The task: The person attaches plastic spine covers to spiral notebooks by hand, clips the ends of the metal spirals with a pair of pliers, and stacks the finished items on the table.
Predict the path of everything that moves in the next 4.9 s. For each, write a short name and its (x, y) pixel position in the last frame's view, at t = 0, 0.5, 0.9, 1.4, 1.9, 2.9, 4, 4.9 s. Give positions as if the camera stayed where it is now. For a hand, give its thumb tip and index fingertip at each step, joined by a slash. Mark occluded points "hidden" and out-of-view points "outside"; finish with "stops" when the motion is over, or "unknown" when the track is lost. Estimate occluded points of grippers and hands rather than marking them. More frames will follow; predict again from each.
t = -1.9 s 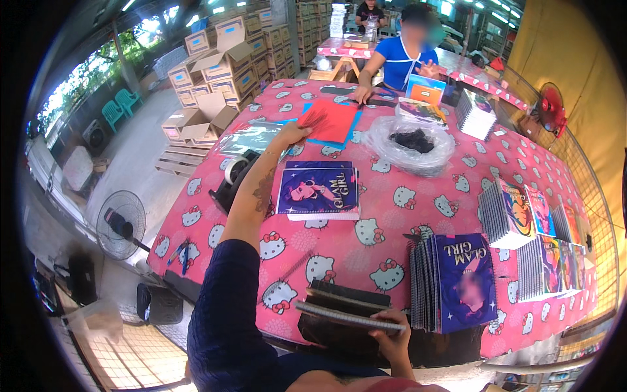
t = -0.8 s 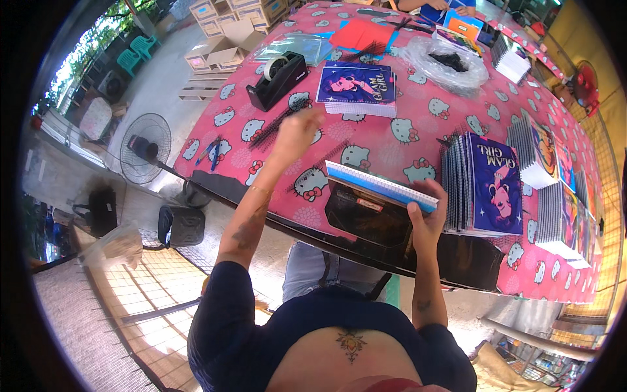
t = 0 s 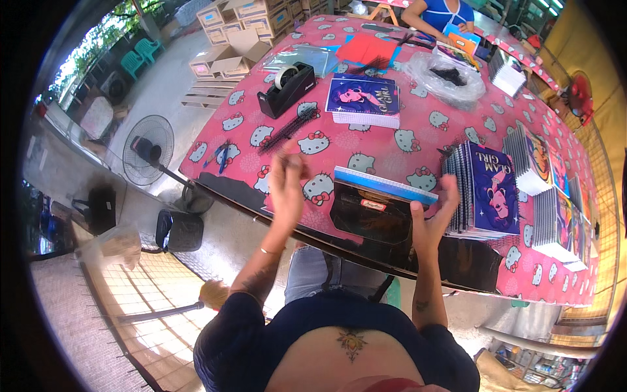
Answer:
purple Glam Girl notebook with blue back: (385, 187) (384, 186) (385, 186) (385, 185) (388, 181) (388, 189) (372, 187) (363, 185)
thin black spiral coil: (291, 163) (305, 176) (304, 175) (302, 170) (299, 163) (317, 168) (338, 170) (341, 170)
left hand: (299, 161)/(300, 142) (327, 177)/(325, 166) (326, 171)/(323, 168) (330, 170)/(327, 163) (352, 184)/(340, 147) (365, 198)/(344, 153) (367, 221)/(362, 175) (378, 208)/(374, 161)
right hand: (406, 199)/(436, 177) (347, 172)/(349, 167) (346, 174)/(347, 169) (345, 175)/(346, 171) (355, 175)/(353, 171) (374, 187)/(371, 176) (389, 194)/(396, 183) (388, 200)/(388, 190)

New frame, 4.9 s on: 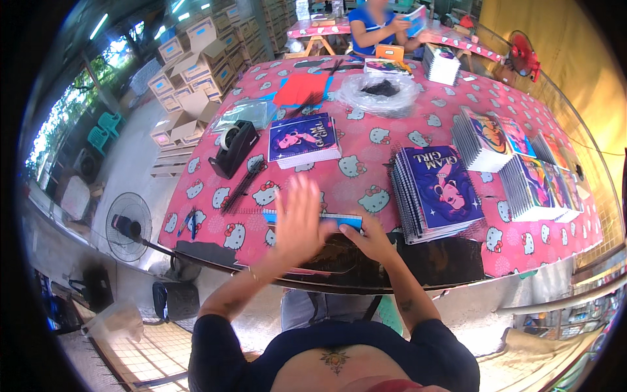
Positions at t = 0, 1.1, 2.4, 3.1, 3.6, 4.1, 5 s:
purple Glam Girl notebook with blue back: (313, 220) (302, 213) (446, 155) (442, 182) stops
thin black spiral coil: hidden hidden hidden hidden hidden (290, 79) (255, 226)
left hand: (337, 237)/(319, 196) (346, 242)/(334, 200) (402, 185)/(423, 182) (279, 113)/(279, 111) (316, 116)/(310, 112) (295, 82)/(291, 83) (289, 159)/(292, 148)
right hand: (343, 227)/(341, 218) (335, 227)/(332, 217) (475, 212)/(488, 197) outside (436, 309)/(413, 292) (431, 291)/(406, 269) (349, 232)/(347, 215)

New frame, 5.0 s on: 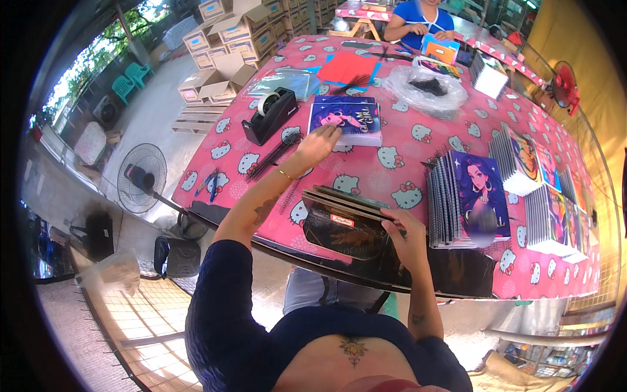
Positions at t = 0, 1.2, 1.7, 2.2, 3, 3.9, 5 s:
purple Glam Girl notebook with blue back: (344, 118) (368, 205) stops
thin black spiral coil: (291, 199) (315, 183) (297, 183) (295, 196) (294, 197) (310, 190) (323, 188)
left hand: (336, 137)/(341, 127) (318, 183)/(316, 169) (312, 182)/(313, 169) (316, 195)/(316, 187) (323, 199)/(321, 187) (346, 230)/(327, 193) (367, 221)/(362, 180)
right hand: (385, 225)/(386, 208) (387, 218)/(406, 195) (336, 201)/(336, 188) (333, 194)/(335, 190) (332, 197)/(334, 193) (358, 206)/(354, 198) (375, 211)/(375, 186)

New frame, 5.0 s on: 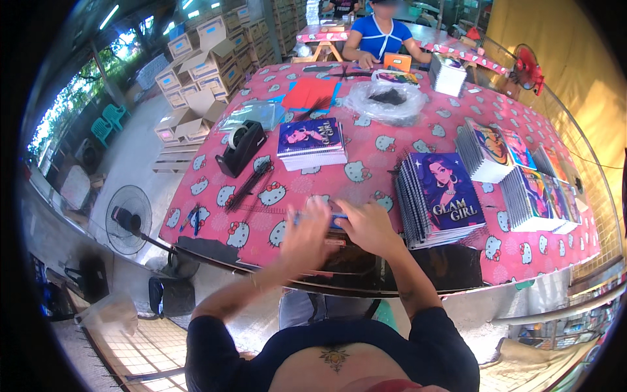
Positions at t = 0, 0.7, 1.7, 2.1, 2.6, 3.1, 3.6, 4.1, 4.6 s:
purple Glam Girl notebook with blue back: (338, 220) (330, 223) (316, 220) (314, 216) (312, 219) (315, 219) (386, 144) (467, 191) (450, 192)
thin black spiral coil: (289, 211) (309, 216) (309, 212) (312, 209) (314, 213) (316, 213) hidden hidden hidden
left hand: (336, 234)/(323, 197) (345, 244)/(339, 204) (356, 247)/(341, 208) (357, 242)/(347, 203) (348, 221)/(340, 219) (340, 229)/(345, 217) (351, 138)/(347, 127) (462, 164)/(466, 139) (450, 160)/(447, 142)
right hand: (342, 224)/(337, 201) (354, 225)/(366, 203) (346, 232)/(342, 223) (346, 232)/(344, 226) (361, 226)/(360, 219) (356, 224)/(358, 216) (462, 229)/(490, 209) (479, 217)/(498, 201) (496, 203)/(511, 188)

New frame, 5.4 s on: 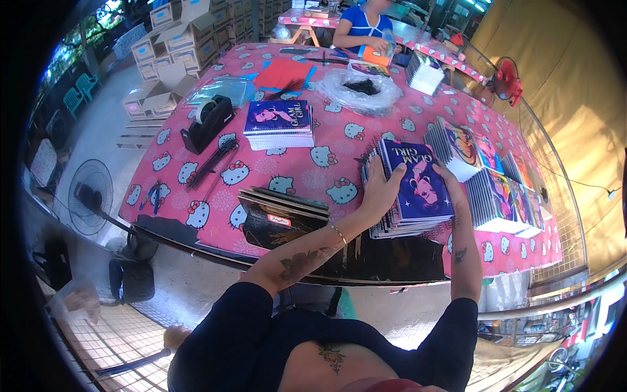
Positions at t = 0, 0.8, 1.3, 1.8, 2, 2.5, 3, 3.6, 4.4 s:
purple Glam Girl notebook with blue back: (278, 116) (278, 116) (279, 114) (298, 142) (315, 185) (286, 203) (297, 201) stops
thin black spiral coil: hidden hidden hidden hidden hidden hidden (208, 161) (229, 199) (226, 201)
left hand: (404, 166)/(374, 157) (410, 142)/(394, 146) (273, 139)/(275, 128) (275, 130)/(286, 118) (285, 158)/(301, 149) (270, 200)/(278, 184) (226, 164)/(222, 159) (246, 200)/(245, 184) (249, 200)/(244, 191)
right hand: (434, 164)/(429, 156) (407, 204)/(411, 189) (305, 228)/(313, 201) (324, 200)/(345, 171) (329, 211)/(336, 192) (316, 219)/(327, 195) (323, 210)/(335, 189) (265, 194)/(266, 188) (265, 194)/(265, 190)

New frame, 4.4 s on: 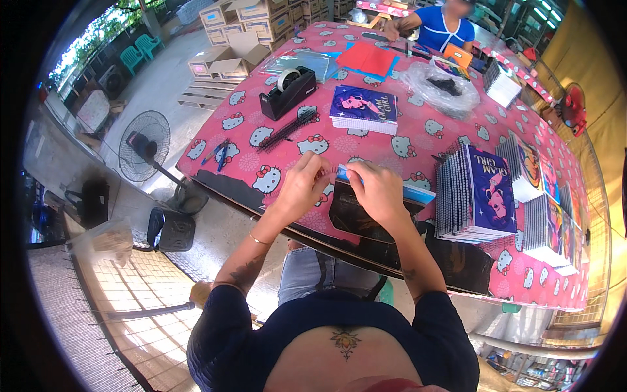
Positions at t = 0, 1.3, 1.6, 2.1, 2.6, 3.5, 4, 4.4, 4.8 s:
purple Glam Girl notebook with blue back: (386, 185) (388, 186) (387, 186) (388, 185) (388, 184) (394, 189) (394, 184) (395, 187) (401, 185)
thin black spiral coil: (306, 171) (306, 169) (307, 170) (308, 169) (308, 167) (307, 160) (314, 155) (314, 163) (317, 162)
left hand: (329, 175)/(326, 165) (334, 173)/(333, 165) (336, 173)/(335, 165) (335, 173)/(334, 168) (335, 170)/(333, 165) (338, 177)/(336, 167) (353, 188)/(340, 153) (353, 199)/(337, 161) (364, 201)/(351, 160)
right hand: (349, 172)/(350, 169) (347, 175)/(350, 171) (349, 174)/(350, 170) (351, 169)/(350, 166) (352, 167)/(351, 165) (354, 179)/(352, 176) (352, 178)/(353, 176) (367, 186)/(367, 171) (376, 187)/(375, 173)

